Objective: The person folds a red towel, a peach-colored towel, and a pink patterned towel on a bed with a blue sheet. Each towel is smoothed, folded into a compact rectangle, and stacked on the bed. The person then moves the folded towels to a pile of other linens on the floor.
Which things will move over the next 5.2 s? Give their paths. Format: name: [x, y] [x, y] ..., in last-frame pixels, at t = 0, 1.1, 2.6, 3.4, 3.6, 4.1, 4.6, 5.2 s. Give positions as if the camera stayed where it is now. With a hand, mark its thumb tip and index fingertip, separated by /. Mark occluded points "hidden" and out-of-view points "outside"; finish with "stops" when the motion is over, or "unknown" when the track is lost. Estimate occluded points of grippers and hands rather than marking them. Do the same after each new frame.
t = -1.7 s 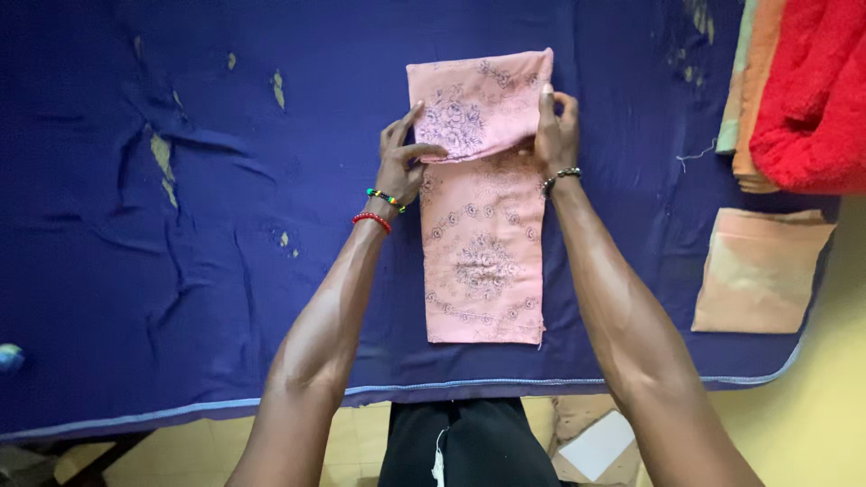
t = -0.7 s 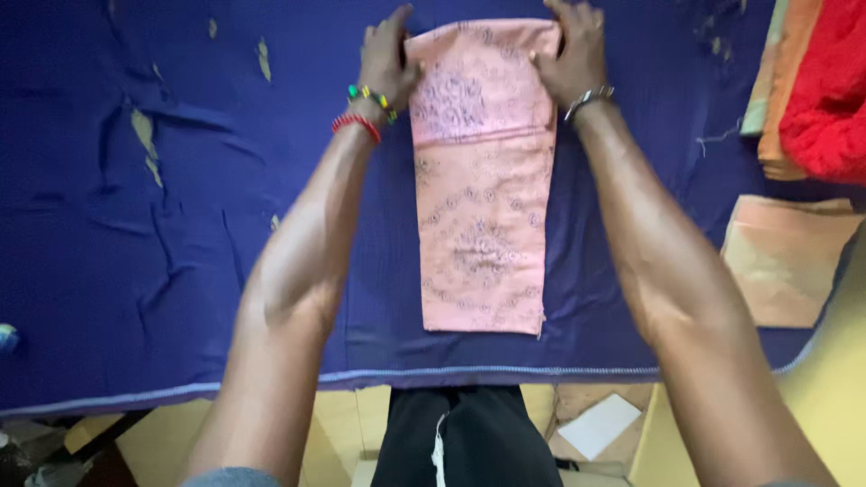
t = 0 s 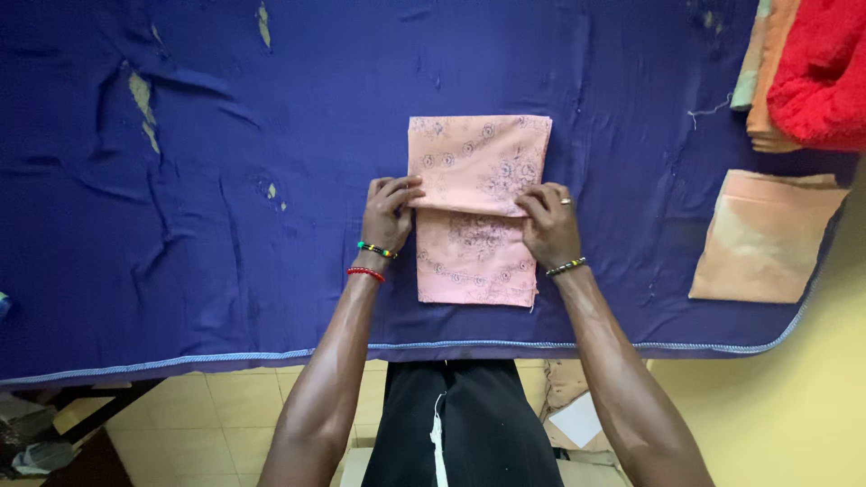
pink patterned cloth: [478, 206] [479, 224] [478, 259] outside outside outside outside outside
left hand: [405, 203]/[421, 195] [413, 179]/[417, 171] [441, 248]/[416, 236] outside outside outside outside outside
right hand: [530, 211]/[518, 200] [546, 150]/[539, 147] [498, 272]/[531, 236] outside outside outside outside outside

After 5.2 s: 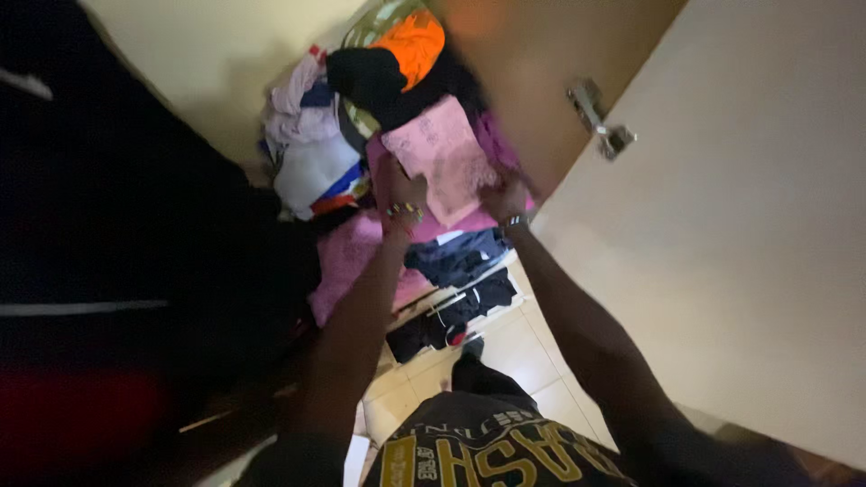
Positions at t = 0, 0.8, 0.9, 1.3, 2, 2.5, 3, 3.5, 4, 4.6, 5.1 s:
peach and white cloth: outside outside outside outside outside outside outside outside outside [480, 365] [453, 185]
left hand: [421, 176]/[391, 157] [448, 162]/[443, 136] [467, 189]/[468, 175] [553, 398]/[570, 383] outside outside outside outside outside [431, 337]/[452, 328] [402, 167]/[394, 148]
right hand: [486, 191]/[494, 166] [473, 237]/[478, 203] [487, 268]/[490, 242] [557, 432]/[565, 422] outside outside outside outside outside [516, 403]/[514, 411] [488, 226]/[496, 229]

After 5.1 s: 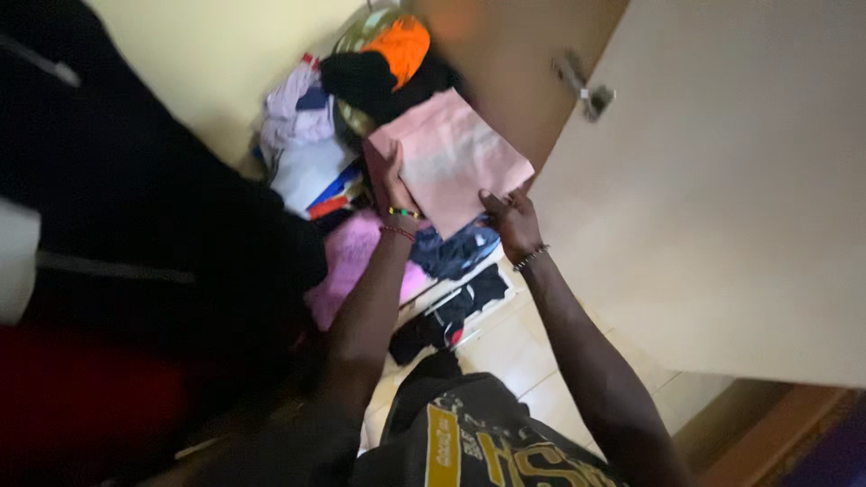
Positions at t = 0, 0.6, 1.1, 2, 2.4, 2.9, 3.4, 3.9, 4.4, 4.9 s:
peach and white cloth: [451, 160] [449, 139] [435, 145] hidden hidden hidden hidden hidden hidden [441, 140]
left hand: [401, 149]/[390, 135] [440, 129]/[426, 87] [477, 154]/[463, 127] outside outside outside outside outside outside [715, 474]/outside
right hand: [486, 192]/[493, 197] [445, 188]/[470, 154] [483, 246]/[495, 232] outside outside outside outside outside outside outside

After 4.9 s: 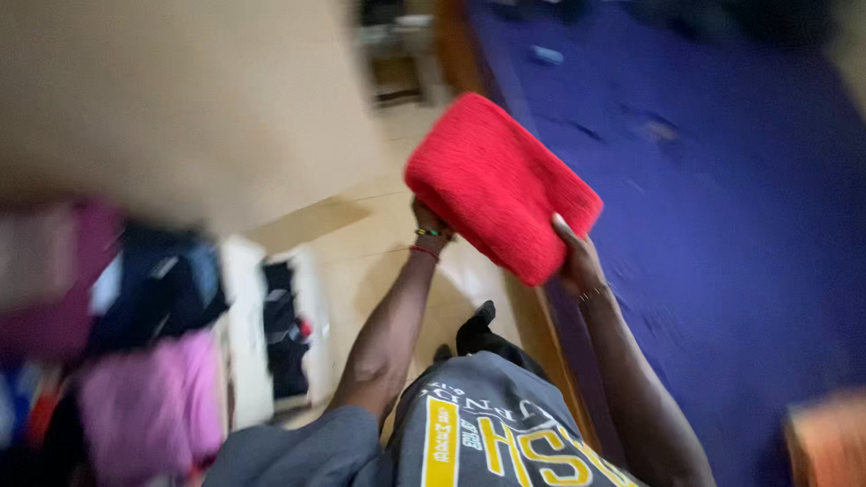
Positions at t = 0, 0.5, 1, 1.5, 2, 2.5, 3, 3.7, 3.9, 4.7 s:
fluffy red towel: [502, 188] [289, 225] [52, 237] [39, 250] [42, 249] [52, 254] outside stops
orange towel: [831, 441] [831, 441] [831, 441] [831, 441] [831, 441] [831, 441] [831, 441] [831, 441] [831, 441] [853, 445]
left hand: [423, 183]/[440, 170] [209, 275]/[218, 248] outside outside outside outside [218, 186]/[218, 179] [566, 257]/[571, 253] [626, 290]/[631, 286] [684, 337]/[681, 328]
right hand: [558, 216]/[546, 209] [321, 196]/[317, 198] [51, 193]/[53, 192] [25, 223]/[61, 212] outside outside [245, 214]/[252, 199] [614, 327]/[615, 328] [677, 410]/[676, 414] [814, 465]/outside

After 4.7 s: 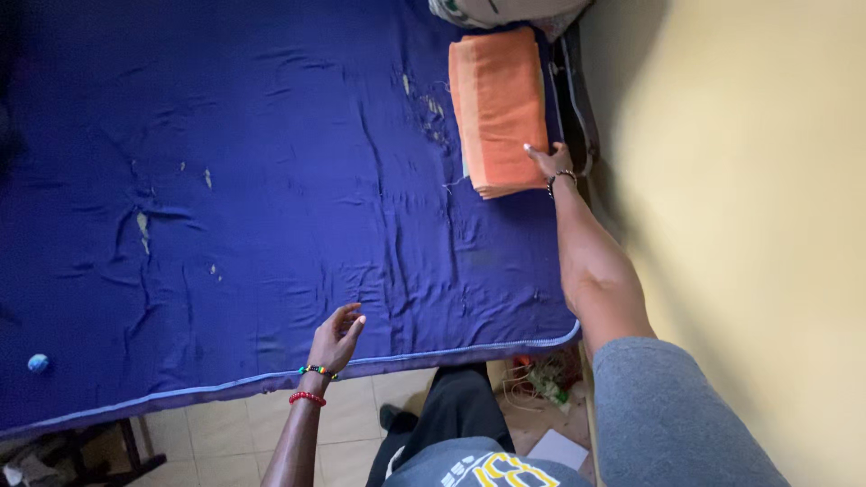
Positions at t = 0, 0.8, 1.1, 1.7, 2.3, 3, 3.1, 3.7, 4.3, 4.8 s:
orange towel: [499, 111] [484, 121] [373, 217] outside outside outside outside outside outside outside
left hand: [363, 319]/[358, 306] [338, 367]/[332, 353] [316, 378]/[315, 362] outside outside outside outside outside outside outside
right hand: [521, 145]/[558, 139] [470, 133]/[504, 100] [385, 203]/[399, 159] outside outside outside outside outside outside outside

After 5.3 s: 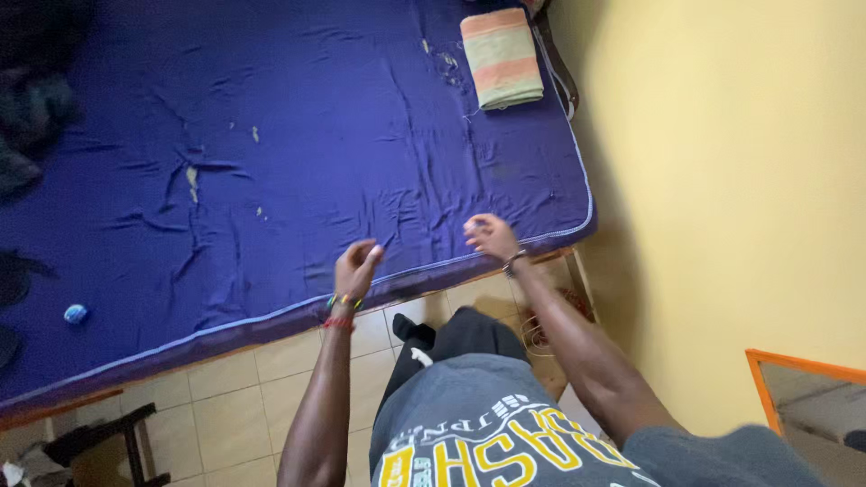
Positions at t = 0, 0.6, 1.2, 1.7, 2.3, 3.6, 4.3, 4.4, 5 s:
green and peach striped towel: [501, 58] [501, 58] [500, 61] [446, 98] [340, 415] outside outside outside outside
left hand: [378, 249]/[376, 243] [420, 182]/[416, 181] [423, 200]/[416, 199] [391, 236]/[393, 235] [296, 484]/[292, 447] outside outside outside outside
right hand: [469, 226]/[469, 221] [529, 85]/[540, 103] [509, 79]/[514, 84] [462, 92]/[460, 95] [368, 375]/[370, 367] outside outside outside outside

